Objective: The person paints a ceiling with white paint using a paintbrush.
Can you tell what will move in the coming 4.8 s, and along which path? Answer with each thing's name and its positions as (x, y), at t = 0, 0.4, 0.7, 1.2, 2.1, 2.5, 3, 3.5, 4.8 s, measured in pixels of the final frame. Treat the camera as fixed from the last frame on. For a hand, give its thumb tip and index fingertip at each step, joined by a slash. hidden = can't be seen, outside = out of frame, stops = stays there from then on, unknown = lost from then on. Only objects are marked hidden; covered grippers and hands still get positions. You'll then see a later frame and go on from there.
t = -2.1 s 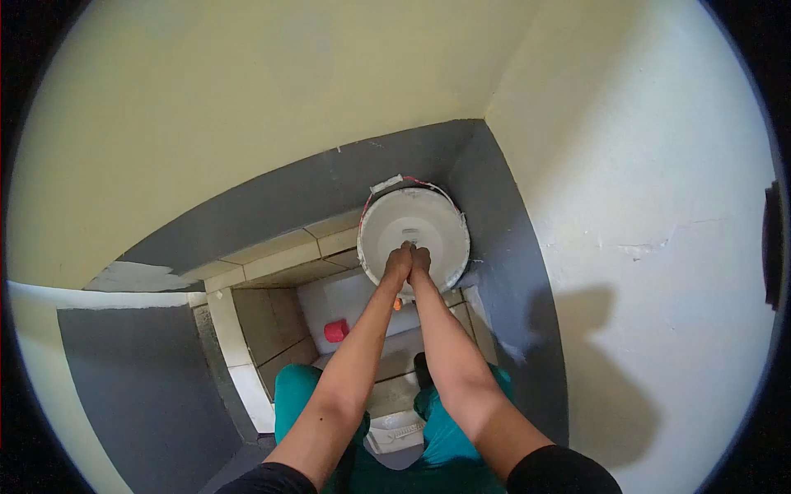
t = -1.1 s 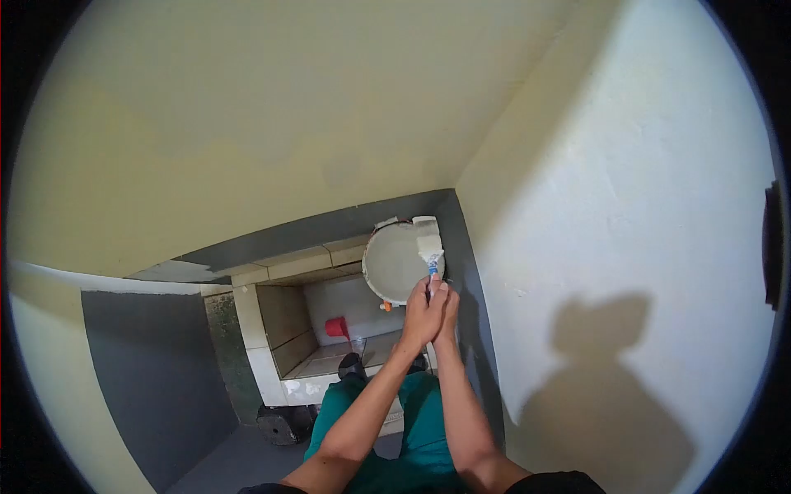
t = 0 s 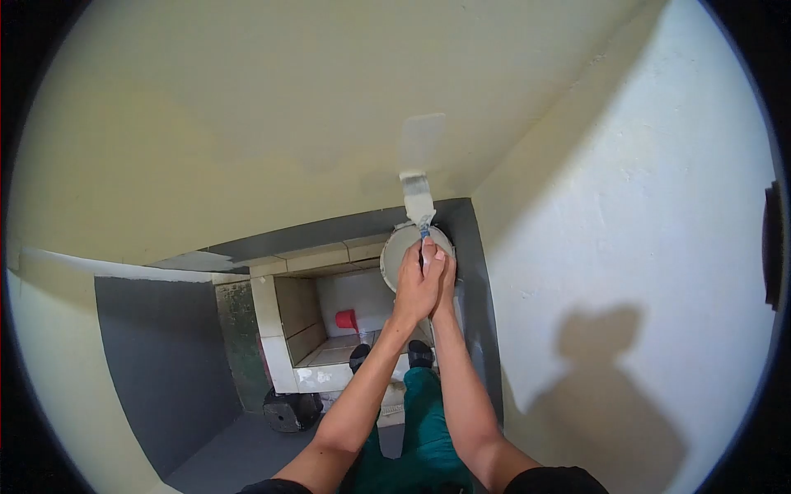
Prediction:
paintbrush with blue handle: (421, 214) (437, 189) (449, 191) (444, 234) (462, 212) (461, 229) (462, 208) (448, 227) (439, 235)
left hand: (440, 254)/(427, 241) (462, 246)/(444, 223) (474, 269)/(455, 232) (458, 269)/(450, 261) (479, 240)/(469, 236) (476, 256)/(465, 249) (481, 247)/(469, 237) (461, 253)/(452, 248) (453, 263)/(442, 255)
right hand: (430, 241)/(420, 259) (446, 225)/(435, 245) (455, 236)/(440, 255) (440, 263)/(436, 267) (465, 231)/(458, 247) (463, 247)/(461, 263) (466, 232)/(461, 248) (451, 244)/(447, 261) (443, 255)/(438, 267)

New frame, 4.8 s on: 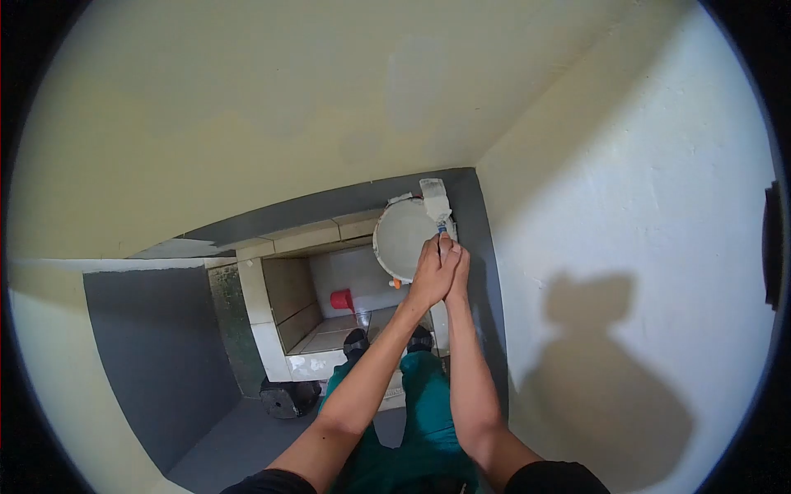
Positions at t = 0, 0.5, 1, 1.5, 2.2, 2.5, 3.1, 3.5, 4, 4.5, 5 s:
paintbrush with blue handle: (439, 211) (429, 200) (451, 175) (424, 213) (416, 187) (422, 223) (419, 200) (412, 188) (421, 172) (403, 209) (399, 197)
left hand: (456, 246)/(443, 235) (445, 230)/(435, 222) (473, 243)/(456, 211) (443, 257)/(431, 240) (435, 242)/(423, 223) (423, 257)/(431, 257) (421, 228)/(438, 232) (416, 217)/(432, 219) (424, 226)/(436, 229) (407, 246)/(420, 244) (402, 227)/(416, 229)
right hand: (443, 235)/(438, 249) (433, 222)/(430, 237) (457, 211)/(443, 230) (430, 242)/(424, 256) (424, 223)/(416, 240) (428, 254)/(437, 254) (423, 236)/(432, 230) (418, 223)/(427, 214) (420, 229)/(433, 205) (409, 247)/(416, 233) (403, 233)/(410, 220)

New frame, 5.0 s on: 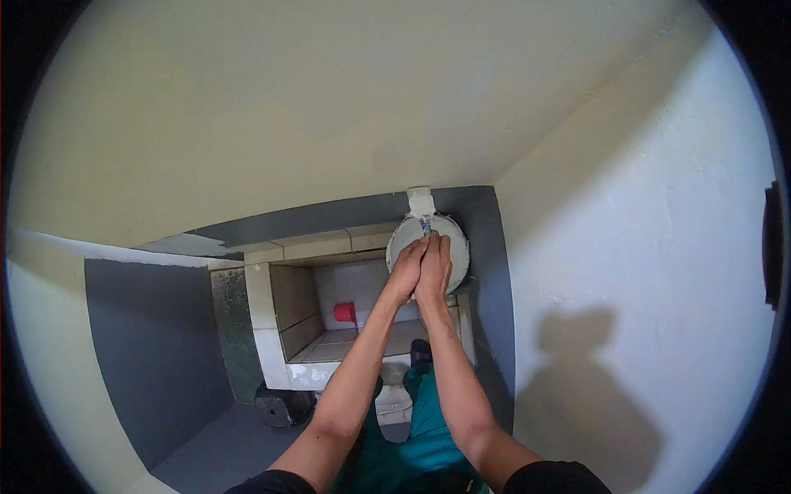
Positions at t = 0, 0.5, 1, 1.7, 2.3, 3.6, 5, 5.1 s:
paintbrush with blue handle: (423, 209) (430, 180) (408, 225) (402, 212) (409, 197) (422, 186) (574, 71) (615, 47)
left hand: (425, 238)/(438, 241) (433, 237)/(446, 241) (414, 259)/(424, 267) (406, 237)/(417, 244) (413, 236)/(411, 231) (430, 227)/(435, 233) (624, 146)/(589, 162) (688, 153)/(643, 155)
right hand: (425, 245)/(431, 232) (430, 241)/(445, 216) (415, 261)/(417, 251) (409, 240)/(395, 237) (415, 237)/(402, 242) (438, 223)/(420, 238) (593, 149)/(549, 179) (651, 145)/(595, 177)

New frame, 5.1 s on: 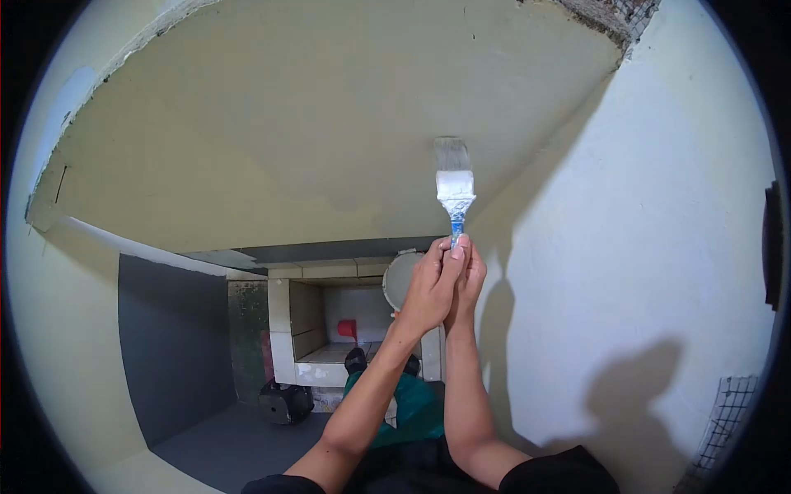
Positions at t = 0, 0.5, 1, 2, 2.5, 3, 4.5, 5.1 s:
paintbrush with blue handle: (456, 200) (439, 244) (474, 220) (394, 226) (372, 229) (361, 233) (361, 231) (369, 261)
left hand: (457, 249)/(462, 244) (438, 262)/(440, 273) (476, 253)/(474, 254) (395, 251)/(401, 254) (366, 257)/(373, 259) (356, 250)/(364, 264) (362, 268)/(368, 262) (368, 278)/(370, 288)
right hand: (465, 240)/(444, 252) (442, 262)/(430, 272) (480, 251)/(466, 257) (402, 246)/(391, 259) (374, 253)/(368, 265) (366, 248)/(357, 259) (370, 261)/(362, 269) (373, 275)/(365, 286)

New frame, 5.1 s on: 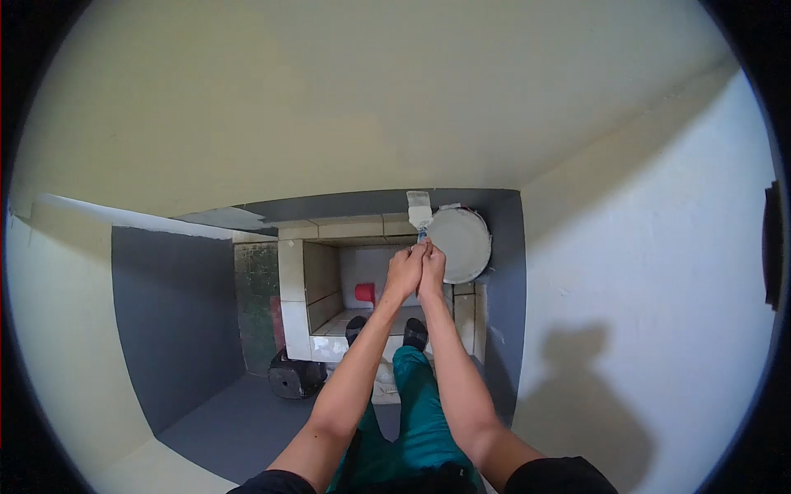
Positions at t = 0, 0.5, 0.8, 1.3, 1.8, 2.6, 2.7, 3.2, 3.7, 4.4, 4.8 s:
paintbrush with blue handle: (420, 219) (424, 209) (426, 197) (431, 217) (410, 212) (424, 181) (434, 195) (405, 216) (406, 191) (384, 203) (336, 129)
left hand: (421, 241)/(419, 254) (421, 223)/(423, 238) (428, 217)/(426, 228) (432, 244)/(443, 247) (411, 231)/(430, 237) (435, 241)/(445, 245) (425, 240)/(436, 247) (405, 234)/(416, 239) (413, 234)/(413, 223) (385, 234)/(394, 242) (328, 221)/(354, 203)
right hand: (426, 238)/(413, 251) (426, 224)/(414, 238) (432, 214)/(419, 225) (440, 248)/(441, 248) (413, 235)/(417, 236) (424, 231)/(431, 219) (428, 239)/(427, 233) (411, 234)/(396, 235) (417, 224)/(400, 230) (387, 230)/(376, 238) (349, 198)/(328, 223)

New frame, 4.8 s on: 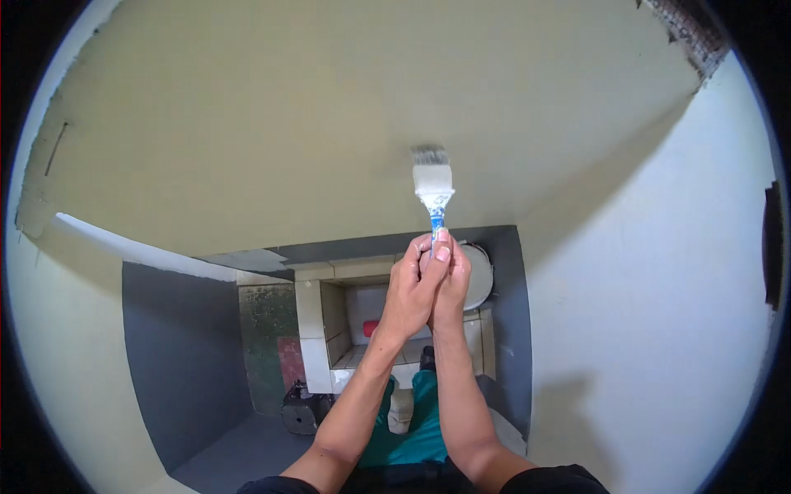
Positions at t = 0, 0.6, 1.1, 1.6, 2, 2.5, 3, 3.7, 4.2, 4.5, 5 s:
paintbrush with blue handle: (434, 194) (413, 198) (404, 135) (379, 192) (341, 59) (470, 236) (535, 189) (625, 170) (527, 260) (489, 300) (462, 291)
left hand: (442, 249)/(442, 240) (416, 233)/(427, 247) (397, 203)/(417, 209) (380, 221)/(397, 247) (343, 161)/(384, 174) (475, 268)/(476, 283) (545, 222)/(537, 236) (641, 219)/(618, 222) (538, 278)/(528, 292) (496, 311)/(494, 325) (459, 299)/(462, 303)
right hand: (443, 236)/(426, 253) (421, 229)/(406, 248) (414, 187)/(391, 213) (390, 215)/(376, 242) (367, 135)/(345, 194) (477, 262)/(453, 276) (541, 221)/(526, 233) (632, 209)/(609, 223) (530, 278)/(514, 287) (491, 311)/(482, 322) (463, 295)/(464, 302)

